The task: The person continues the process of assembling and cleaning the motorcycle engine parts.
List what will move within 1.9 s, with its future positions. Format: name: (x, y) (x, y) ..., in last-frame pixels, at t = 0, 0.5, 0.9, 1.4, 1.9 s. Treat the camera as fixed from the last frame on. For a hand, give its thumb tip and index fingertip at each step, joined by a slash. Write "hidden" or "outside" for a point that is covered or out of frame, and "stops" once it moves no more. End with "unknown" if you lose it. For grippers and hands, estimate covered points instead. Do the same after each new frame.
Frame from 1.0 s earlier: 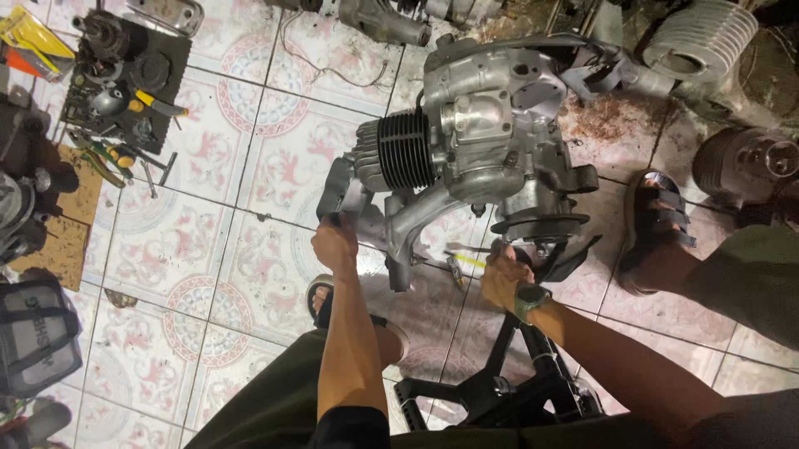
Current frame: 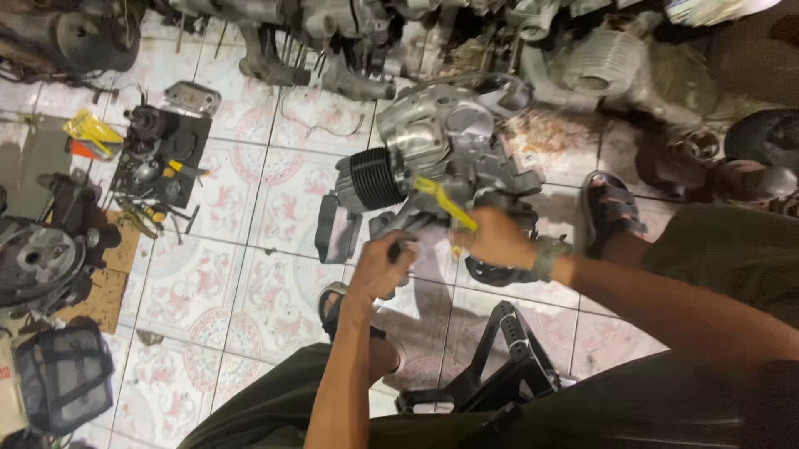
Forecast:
yellow-handled wire brush: (447, 203) (597, 94) (529, 171) (535, 190) (565, 149)
small metal tool with yellowish tip: (456, 251) (482, 240) (508, 229) (533, 234) (503, 231)
left hand: (420, 255)/(423, 243) (472, 209)/(450, 190) (518, 238)/(508, 236) (554, 228)/(542, 226) (515, 232)/(507, 220)
right hand: (452, 242)/(466, 240) (571, 139)/(561, 155) (526, 196)/(543, 218) (543, 210)/(559, 231) (558, 183)/(567, 186)

